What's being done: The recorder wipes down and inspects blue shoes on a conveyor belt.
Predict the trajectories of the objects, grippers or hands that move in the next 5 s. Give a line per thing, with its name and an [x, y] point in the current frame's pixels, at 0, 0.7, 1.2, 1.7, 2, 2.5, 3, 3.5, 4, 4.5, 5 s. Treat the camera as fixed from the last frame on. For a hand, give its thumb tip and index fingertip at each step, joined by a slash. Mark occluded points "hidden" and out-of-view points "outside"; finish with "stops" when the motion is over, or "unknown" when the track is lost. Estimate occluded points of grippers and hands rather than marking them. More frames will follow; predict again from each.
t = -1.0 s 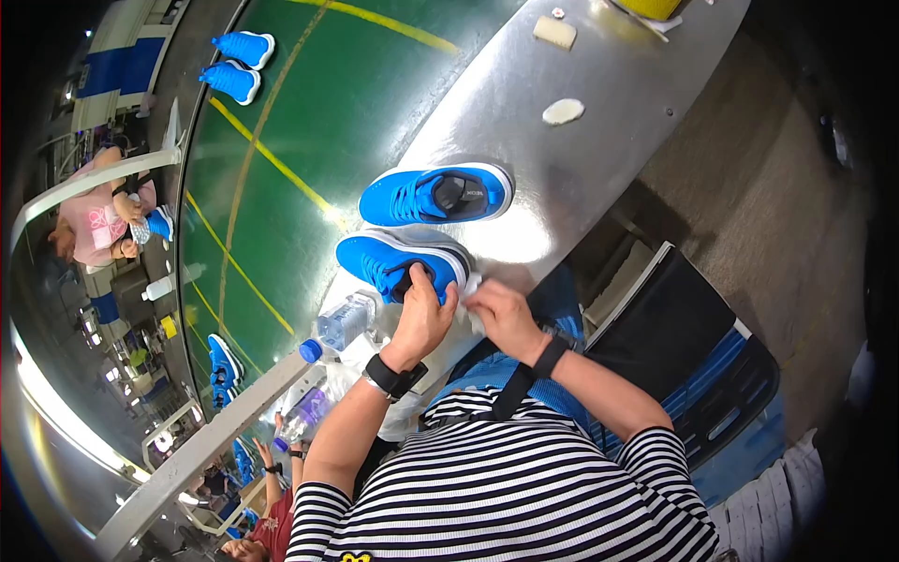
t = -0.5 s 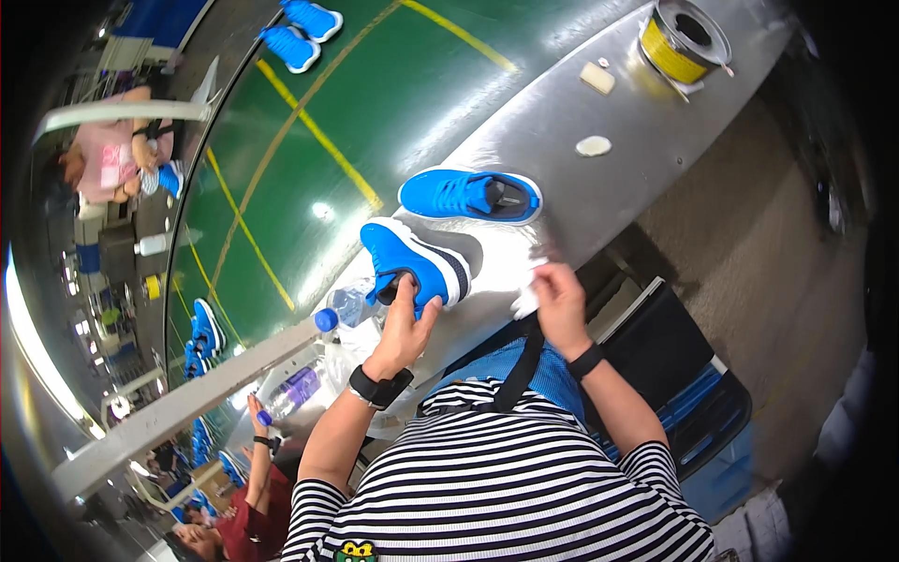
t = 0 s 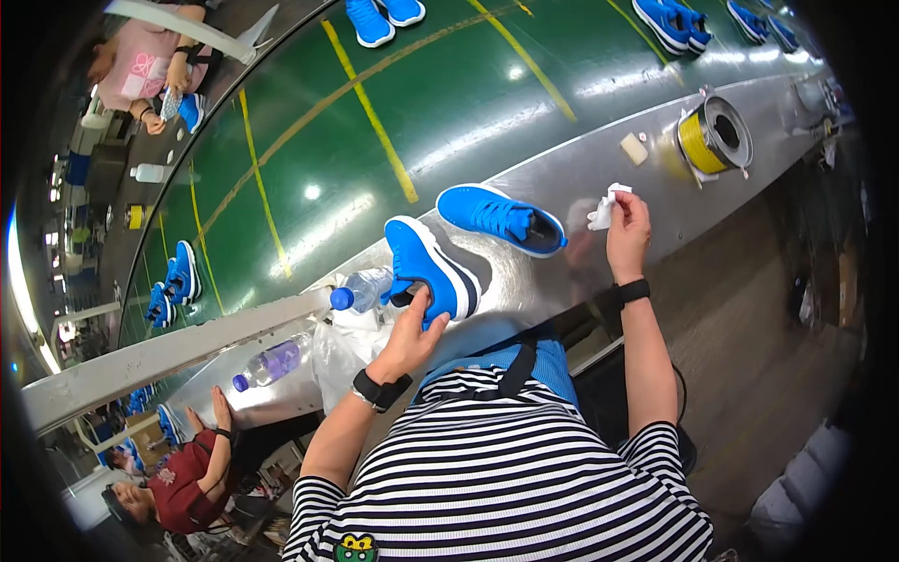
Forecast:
blue sneaker with white sole: [430, 271] [438, 270] [444, 252] [445, 259] [458, 254] [460, 272] [439, 265] [452, 236] [461, 243] [456, 238] [450, 235]
blue sneaker with white sole: [501, 219] [492, 227] [520, 227] [519, 228] [500, 231] [522, 236] [526, 221] [520, 200] [504, 217] [507, 202] [503, 193]
white wiping cloth: [607, 208] [586, 187] stops
left hand: [446, 318]/[433, 289] [448, 307]/[421, 280] [455, 293]/[412, 254] [450, 312]/[409, 263] [473, 294]/[424, 259] [428, 271]/[442, 270] [403, 266]/[425, 267] [407, 238]/[439, 227] [438, 254]/[458, 254] [455, 270]/[457, 265] [453, 262]/[460, 260]
right hand: [613, 207]/[611, 196] [526, 242]/[509, 205] [541, 264]/[544, 210] [557, 265]/[556, 204] [526, 270]/[531, 212] [544, 220]/[532, 212] [554, 194]/[534, 205] [550, 183]/[522, 189] [538, 225]/[530, 221] [538, 267]/[506, 240] [536, 255]/[502, 224]

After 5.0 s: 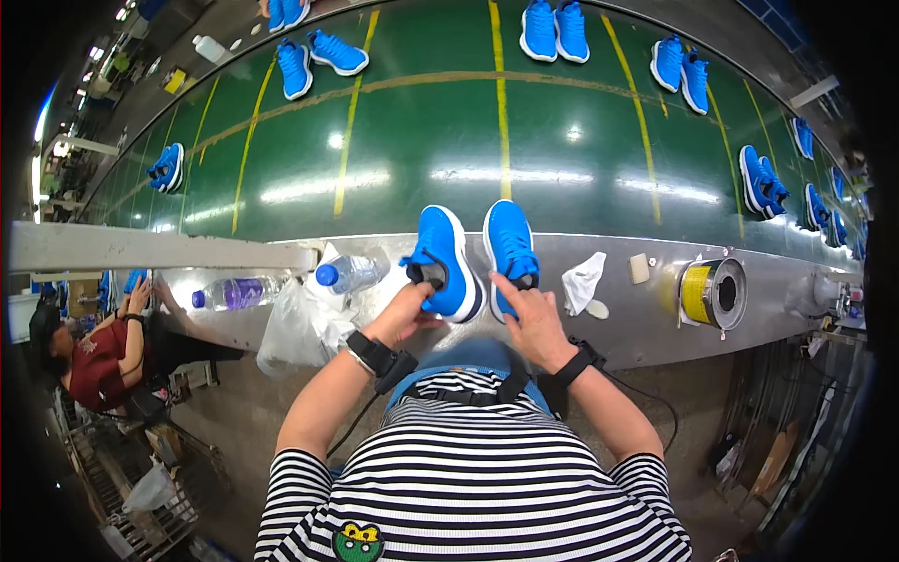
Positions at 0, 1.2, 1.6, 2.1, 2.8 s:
blue sneaker with white sole: [445, 263] [578, 153] [610, 143] [624, 143] [586, 128]
blue sneaker with white sole: [511, 256] [588, 197] [593, 183] [625, 184] [633, 150]
left hand: [435, 286]/[442, 287] [434, 284]/[444, 288] [435, 287]/[443, 289] [435, 288]/[442, 289] [425, 351]/[429, 352]
right hand: [510, 317]/[495, 278] [633, 149]/[600, 157] [665, 186]/[630, 174] [644, 168]/[631, 172] [562, 152]/[564, 137]

